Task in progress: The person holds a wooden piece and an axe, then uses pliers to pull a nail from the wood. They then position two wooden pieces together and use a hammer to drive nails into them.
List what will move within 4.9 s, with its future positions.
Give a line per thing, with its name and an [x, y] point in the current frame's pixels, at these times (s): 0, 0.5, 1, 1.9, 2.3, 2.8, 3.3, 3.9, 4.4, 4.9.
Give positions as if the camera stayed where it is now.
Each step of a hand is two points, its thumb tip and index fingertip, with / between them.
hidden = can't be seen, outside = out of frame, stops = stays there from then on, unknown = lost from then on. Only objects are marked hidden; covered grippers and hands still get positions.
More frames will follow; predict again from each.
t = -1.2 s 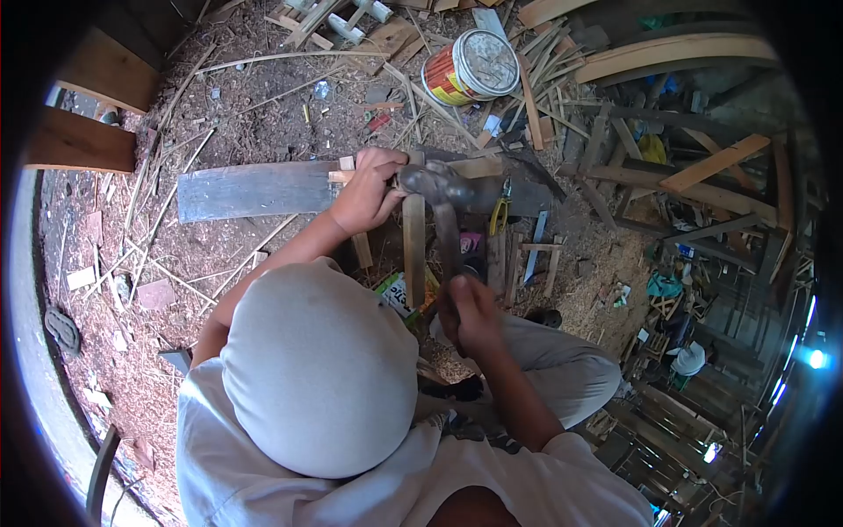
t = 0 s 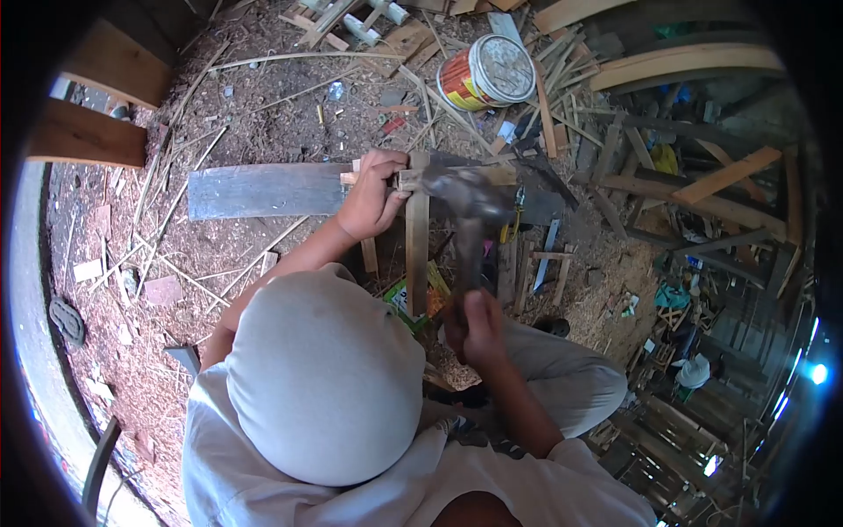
ball-peen hammer: [469, 231] [449, 212] [409, 211] [424, 205] [423, 201] [438, 191] [465, 204] [454, 212] [518, 207] [538, 215]
wooden slat frame: [419, 208] [368, 195] [386, 202] [393, 211] [394, 209] [392, 202] [393, 202] [403, 202] stops
left hand: [409, 185]/[403, 162] [340, 163]/[332, 142] [364, 179]/[356, 150] [378, 177]/[373, 147] [377, 177]/[373, 148] [376, 176]/[372, 151] [380, 179]/[369, 151] [386, 174]/[371, 171] [381, 170]/[370, 167] [383, 168]/[372, 166]
right hand: [470, 281]/[448, 300] [462, 273]/[439, 296] [422, 267]/[414, 291] [430, 274]/[420, 285] [433, 267]/[427, 286] [444, 267]/[427, 294] [467, 267]/[437, 296] [457, 277]/[444, 299] [502, 270]/[465, 297] [496, 278]/[464, 317]

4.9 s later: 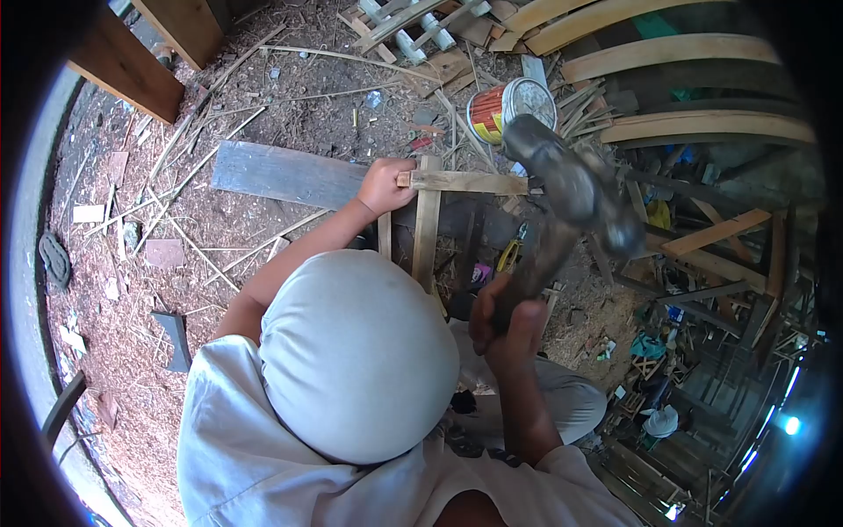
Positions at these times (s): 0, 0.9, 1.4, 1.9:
ball-peen hammer: [558, 235] [565, 252] [508, 250] [444, 221]
right hand: [520, 280]/[484, 313] [524, 296]/[483, 309] [497, 287]/[467, 305] [453, 274]/[443, 302]

